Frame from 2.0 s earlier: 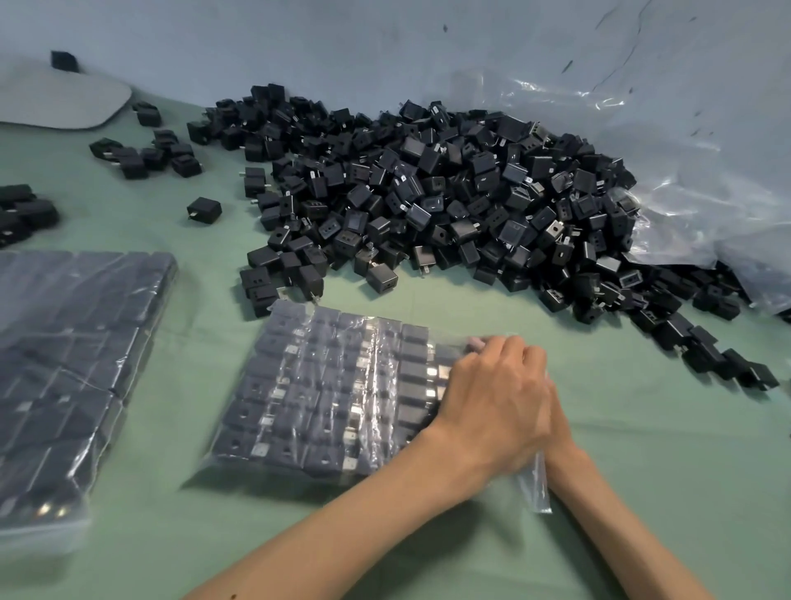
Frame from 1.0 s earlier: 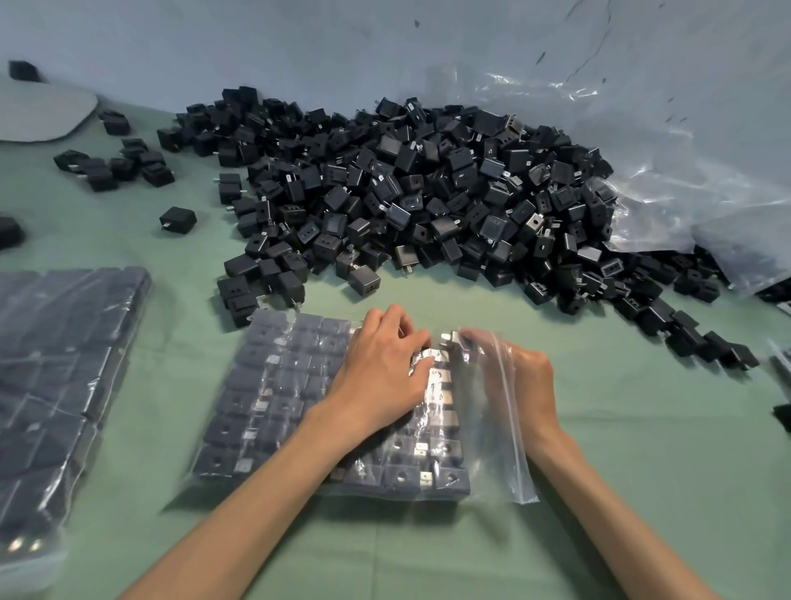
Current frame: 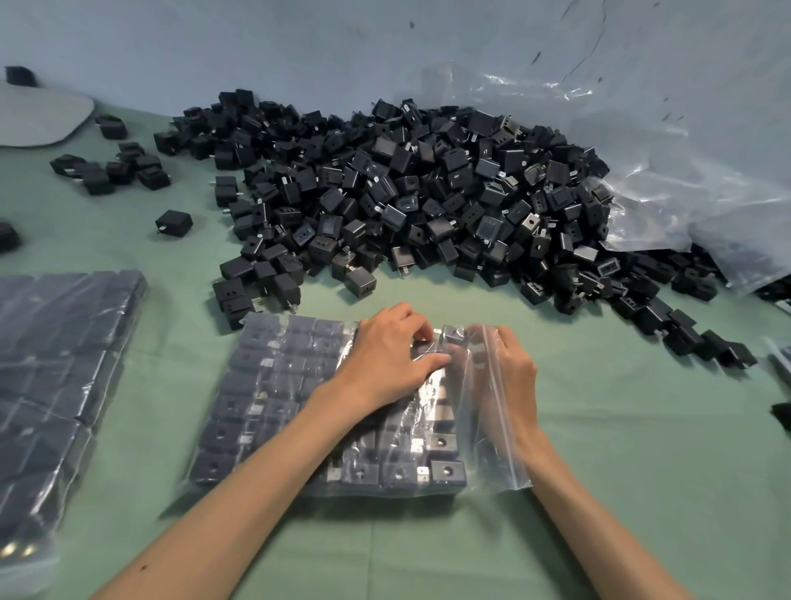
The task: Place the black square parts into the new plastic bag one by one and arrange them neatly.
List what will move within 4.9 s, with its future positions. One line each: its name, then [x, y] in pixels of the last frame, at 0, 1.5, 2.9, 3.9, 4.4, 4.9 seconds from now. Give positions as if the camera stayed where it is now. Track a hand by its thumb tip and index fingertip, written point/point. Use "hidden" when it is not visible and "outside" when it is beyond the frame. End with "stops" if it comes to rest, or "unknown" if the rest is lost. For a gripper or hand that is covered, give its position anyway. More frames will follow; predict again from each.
black square plug part: [451, 335] hidden hidden [430, 340] stops
black square plug part: [358, 282] [358, 282] [358, 282] [482, 459] [482, 481] hidden
left hand: [453, 351]/[432, 336] [487, 330]/[486, 332] [459, 366]/[442, 323] [481, 487]/[463, 372] [496, 464]/[466, 366] [502, 466]/[468, 366]
right hand: [446, 344]/[466, 343] [460, 354]/[453, 364] [349, 277]/[373, 267] [482, 445]/[467, 452] [497, 486]/[491, 478] [539, 289]/[559, 287]

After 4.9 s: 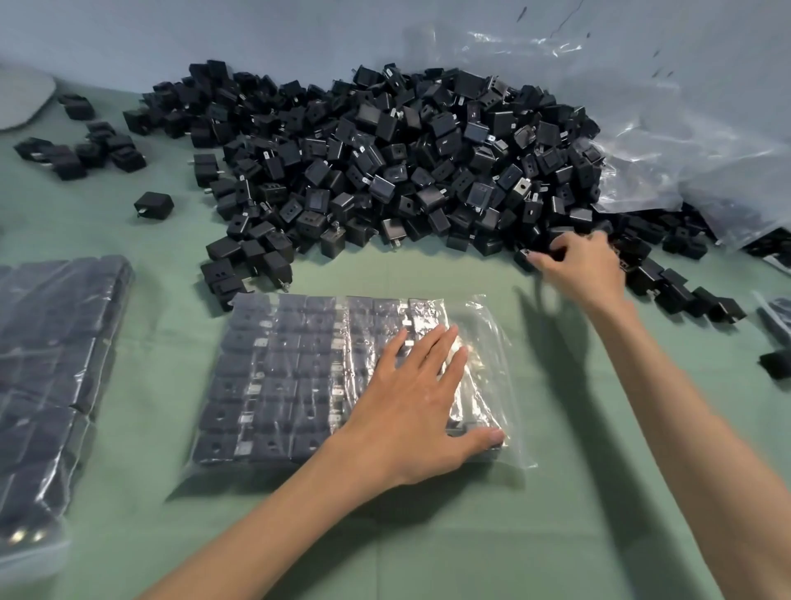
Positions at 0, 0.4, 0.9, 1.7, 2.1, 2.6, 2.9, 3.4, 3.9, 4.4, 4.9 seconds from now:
black square plug part: [566, 251] [573, 256] [498, 383] [477, 406] [477, 410] stops
black square plug part: [526, 260] [526, 260] [526, 260] [526, 260] [526, 260] [526, 260] [531, 259] [528, 264] [530, 301] [516, 360] [480, 374]
left hand: [503, 426]/[465, 333] [502, 427]/[467, 333] [504, 429]/[456, 313] [503, 423]/[462, 318] [474, 384]/[456, 319] [478, 388]/[458, 321] stops
right hand: [533, 254]/[552, 252] [539, 266]/[576, 256] [501, 390]/[493, 370] [494, 403]/[482, 393] [498, 394]/[480, 377] [542, 315]/[528, 308] [537, 259]/[547, 246] [523, 261]/[538, 256] [517, 303]/[528, 287] [481, 372]/[488, 353] [478, 387]/[466, 357]

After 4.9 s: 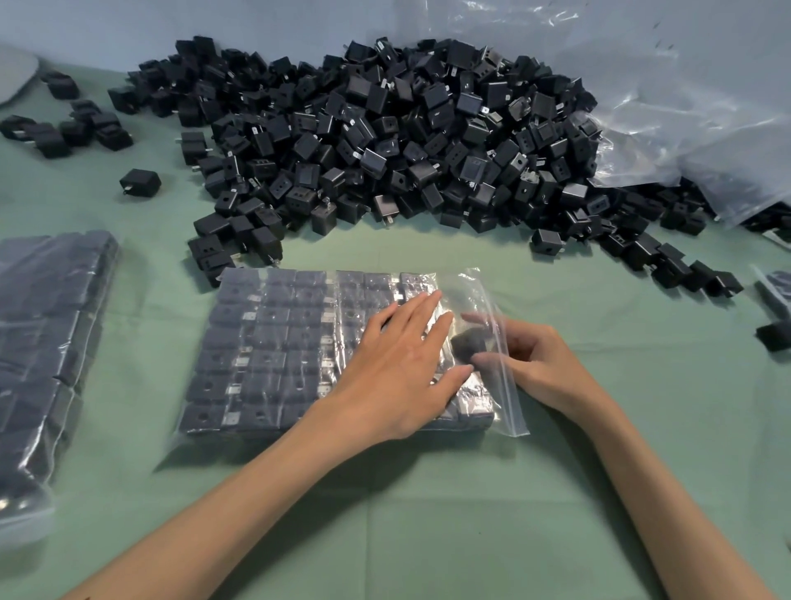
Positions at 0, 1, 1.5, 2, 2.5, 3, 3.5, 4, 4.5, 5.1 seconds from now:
black square plug part: [472, 345] [465, 357] stops
black square plug part: [546, 241] [546, 241] [546, 241] [546, 241] [546, 242] [541, 241] [504, 284] [509, 304] [515, 321] [512, 328]
right hand: [471, 359]/[459, 330] [484, 359]/[479, 349] [486, 357]/[480, 349] [496, 356]/[474, 357] [549, 258]/[554, 227] [533, 249]/[550, 237] [500, 294]/[506, 268] [515, 292]/[498, 307] [510, 295]/[504, 297] [498, 310]/[495, 309]

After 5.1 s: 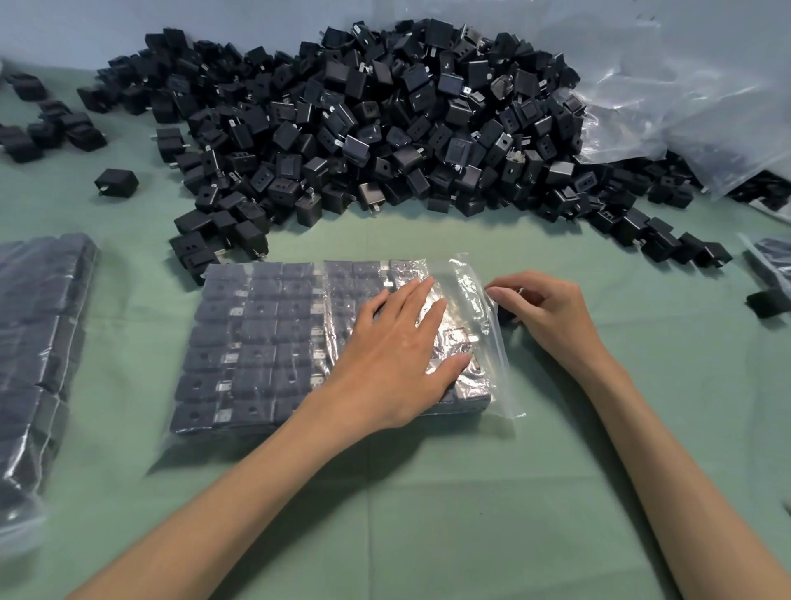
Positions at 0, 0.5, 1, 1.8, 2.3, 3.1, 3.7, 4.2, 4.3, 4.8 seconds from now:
black square plug part: [504, 309] [499, 306] [475, 309] [465, 314] [458, 318] stops
black square plug part: hidden hidden hidden hidden hidden hidden hidden [428, 196] [426, 199] [434, 217]
right hand: [489, 293]/[487, 292] [493, 313]/[484, 293] [473, 310]/[467, 283] [472, 308]/[460, 298] [463, 318]/[457, 306] [496, 316]/[469, 310] [446, 196]/[438, 163] [420, 211]/[421, 178] [414, 212]/[419, 183] [425, 227]/[423, 206]

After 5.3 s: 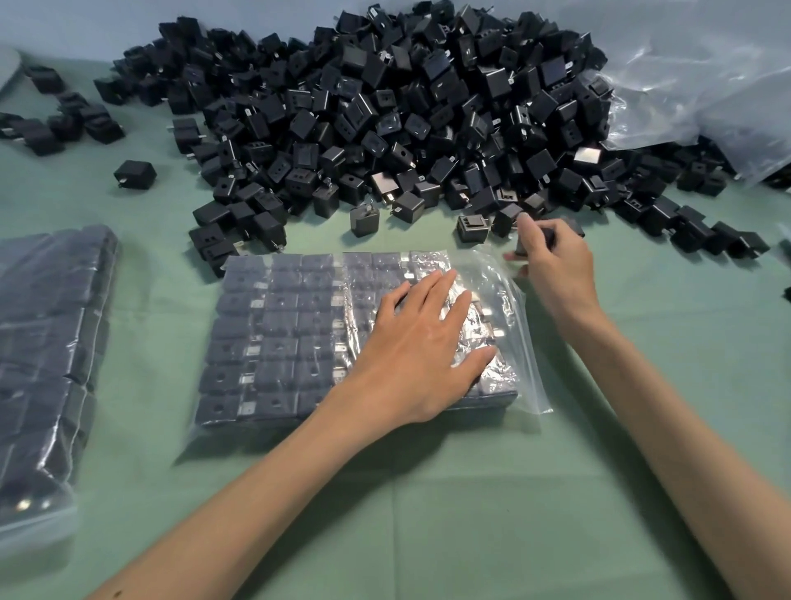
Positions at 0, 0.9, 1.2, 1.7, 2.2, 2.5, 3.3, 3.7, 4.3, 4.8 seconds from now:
black square plug part: [531, 241] [533, 272] [531, 271] [539, 281] [511, 295] [505, 293] [492, 295] [482, 296] [476, 292] [470, 293]
left hand: [491, 340]/[467, 283] [492, 341]/[467, 281] [492, 342]/[467, 281] [493, 340]/[468, 281] [493, 341]/[467, 279] [492, 341]/[468, 277] [489, 343]/[466, 278] [474, 311]/[462, 283] [482, 301]/[463, 277] [479, 298]/[463, 275]
right hand: [516, 218]/[515, 234] [534, 257]/[546, 256] [533, 253]/[548, 258] [544, 244]/[564, 273] [499, 284]/[517, 293] [490, 290]/[505, 282] [474, 298]/[477, 275] [479, 298]/[474, 281] [512, 280]/[489, 275] [474, 234]/[471, 213]

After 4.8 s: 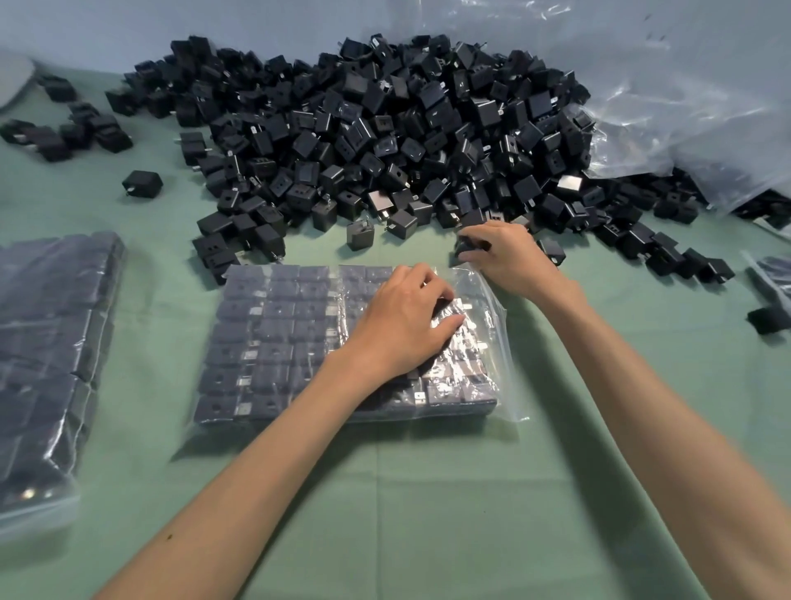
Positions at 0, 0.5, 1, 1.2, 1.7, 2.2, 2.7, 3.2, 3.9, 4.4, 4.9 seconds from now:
black square plug part: [468, 246] [511, 296] [507, 307] [507, 308] [501, 301] [476, 297] [471, 294] [468, 289] [462, 295] [454, 295] [453, 295]
left hand: [464, 312]/[450, 291] [464, 310]/[450, 287] [460, 308]/[448, 287] [460, 309]/[448, 288] [461, 311]/[449, 291] [460, 311]/[449, 291] [459, 308]/[449, 288] [459, 309]/[449, 292] [463, 313]/[451, 290] [461, 314]/[454, 281] [461, 314]/[453, 263]
right hand: [463, 252]/[460, 232] [495, 297]/[497, 281] [485, 300]/[486, 296] [486, 300]/[486, 297] [500, 284]/[491, 313] [482, 300]/[468, 274] [476, 297]/[465, 275] [472, 289]/[459, 282] [457, 290]/[451, 285] [463, 286]/[452, 294] [463, 285]/[454, 298]

